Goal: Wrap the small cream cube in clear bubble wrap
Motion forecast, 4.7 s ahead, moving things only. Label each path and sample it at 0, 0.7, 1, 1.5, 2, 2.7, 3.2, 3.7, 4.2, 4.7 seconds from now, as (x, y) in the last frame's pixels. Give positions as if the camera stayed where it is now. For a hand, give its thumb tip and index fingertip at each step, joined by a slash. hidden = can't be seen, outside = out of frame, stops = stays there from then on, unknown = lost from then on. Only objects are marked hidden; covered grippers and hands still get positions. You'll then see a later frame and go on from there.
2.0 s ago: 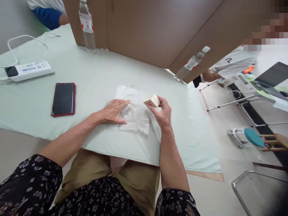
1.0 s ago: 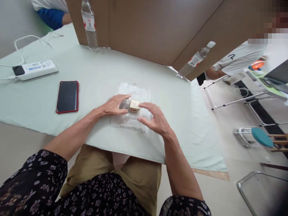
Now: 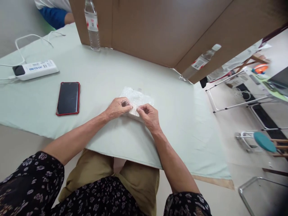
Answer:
left hand: (132, 107)/(129, 108) (130, 108)/(128, 108) (130, 108)/(127, 108) (131, 108)/(128, 108) (124, 106)/(124, 105) (119, 108)/(113, 109) (120, 106)/(115, 104) (122, 107)/(120, 97) (126, 105)/(124, 104) (128, 109)/(133, 109)
right hand: (138, 108)/(138, 109) (141, 107)/(143, 110) (151, 104)/(149, 104) (132, 113)/(133, 111) (130, 113)/(131, 111) (130, 113)/(129, 109) (130, 113)/(129, 109) (130, 113)/(129, 109) (130, 113)/(130, 108) (132, 115)/(131, 114)

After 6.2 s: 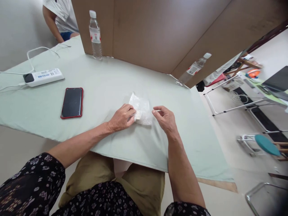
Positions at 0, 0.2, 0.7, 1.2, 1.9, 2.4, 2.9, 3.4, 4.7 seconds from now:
clear bubble wrap sheet: (141, 110) (140, 110) (139, 109) (139, 109) (137, 107) stops
left hand: (132, 116)/(136, 115) (133, 117)/(136, 116) (133, 117)/(135, 114) (133, 117)/(136, 116) (134, 117)/(137, 117) (133, 118)/(138, 111) (135, 116)/(137, 109) (133, 117)/(137, 109) (133, 116)/(138, 114)
right hand: (153, 111)/(152, 110) (152, 117)/(155, 114) (143, 115)/(148, 107) (143, 115)/(149, 105) (138, 114)/(142, 106) (139, 117)/(140, 108) (137, 121)/(137, 108) (144, 115)/(145, 106) (140, 115)/(140, 106)

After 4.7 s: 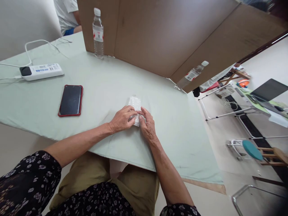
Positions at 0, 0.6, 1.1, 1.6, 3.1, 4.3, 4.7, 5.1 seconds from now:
clear bubble wrap sheet: (135, 109) (135, 110) (136, 108) (136, 114) (137, 117) (136, 123) (135, 119) (132, 116)
left hand: (133, 117)/(138, 115) (133, 117)/(137, 116) (133, 117)/(137, 116) (133, 116)/(133, 108) unknown
right hand: (140, 117)/(140, 107) (144, 110)/(145, 105) (134, 101)/(137, 102) (138, 114)/(137, 114) (137, 121)/(140, 109) (142, 113)/(141, 114) (141, 114)/(139, 115) (136, 115)/(132, 114)

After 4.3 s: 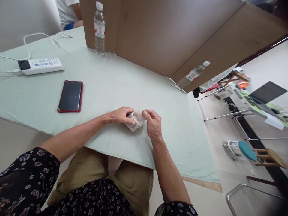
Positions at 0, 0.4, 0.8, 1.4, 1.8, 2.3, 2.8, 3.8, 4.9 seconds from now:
small cream cube: (135, 121) (134, 116) (132, 114) (131, 111) stops
clear bubble wrap sheet: (136, 121) (135, 116) (132, 114) (132, 111) stops
left hand: (134, 123)/(136, 120) (137, 116)/(136, 113) (132, 111)/(133, 108) (130, 106)/(131, 106) (128, 107)/(134, 106) (128, 106)/(134, 106) (128, 107)/(134, 106) (128, 106)/(131, 103) (128, 107)/(130, 101)
right hand: (143, 111)/(142, 112) (142, 112)/(139, 113) (136, 113)/(133, 112) (134, 114)/(131, 109) (134, 114)/(131, 110) (134, 115)/(133, 109) (134, 117)/(134, 108) (133, 118)/(131, 107) (138, 116)/(137, 108)

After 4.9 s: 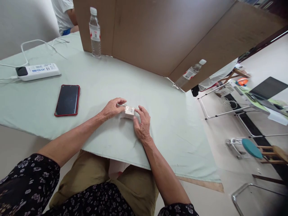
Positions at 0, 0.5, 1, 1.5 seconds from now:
small cream cube: (130, 112) (128, 110) (131, 111) (126, 119)
left hand: (125, 108)/(127, 102) (127, 115)/(129, 100) (132, 113)/(131, 97) (129, 109)/(132, 103)
right hand: (135, 117)/(134, 109) (133, 109)/(130, 110) (140, 93)/(139, 94) (145, 97)/(146, 97)

